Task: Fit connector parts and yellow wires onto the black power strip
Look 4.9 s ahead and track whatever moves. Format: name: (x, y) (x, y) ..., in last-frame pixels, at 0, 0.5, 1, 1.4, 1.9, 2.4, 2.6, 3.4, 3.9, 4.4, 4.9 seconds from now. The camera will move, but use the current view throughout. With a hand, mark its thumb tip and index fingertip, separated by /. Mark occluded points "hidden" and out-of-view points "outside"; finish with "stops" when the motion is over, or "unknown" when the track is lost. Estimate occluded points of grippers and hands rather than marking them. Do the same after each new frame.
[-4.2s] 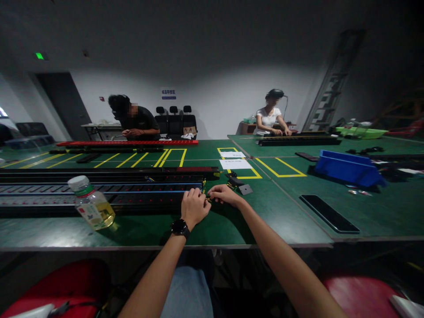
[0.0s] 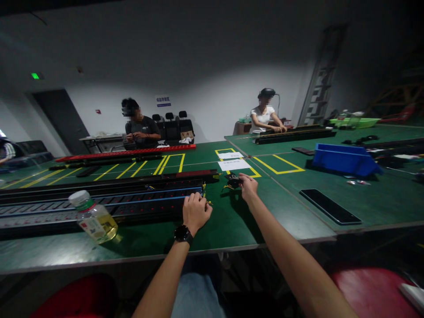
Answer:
grey square end cap: (240, 181) (221, 192) (219, 196) (216, 199) (215, 202) (210, 206) stops
right hand: (239, 176)/(237, 174) (216, 188)/(215, 187) (219, 193)/(215, 188) (220, 198)/(212, 193) (218, 203)/(213, 201) (214, 206)/(211, 202) (212, 205)/(211, 202) (213, 196)/(211, 192) (215, 190)/(215, 189) stops

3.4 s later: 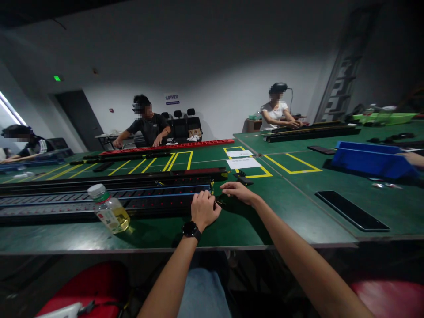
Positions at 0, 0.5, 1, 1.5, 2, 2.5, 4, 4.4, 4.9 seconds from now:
right hand: (221, 194)/(219, 190) (224, 188)/(223, 187) (224, 188)/(223, 187) (224, 188)/(223, 187) (224, 188)/(223, 187) (224, 189)/(223, 187) (221, 195)/(218, 193) (242, 180)/(241, 175) (244, 184)/(247, 183)

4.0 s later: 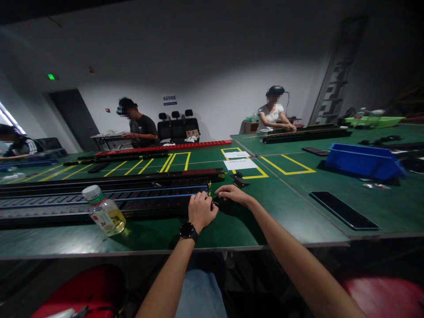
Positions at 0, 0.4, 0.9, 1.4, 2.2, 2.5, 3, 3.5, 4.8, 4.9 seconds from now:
black socket module: (241, 183) (240, 182) (241, 182) (241, 182) (253, 173) (255, 174) (254, 178) (252, 181) (246, 182) (247, 181)
right hand: (218, 196)/(215, 194) (239, 181)/(239, 175) (241, 185)/(244, 184) (240, 185)/(245, 180) (251, 172)/(251, 173) (256, 169)/(256, 174) (251, 177)/(257, 176) (252, 182)/(254, 181) (248, 176)/(247, 181) (250, 175)/(249, 180)

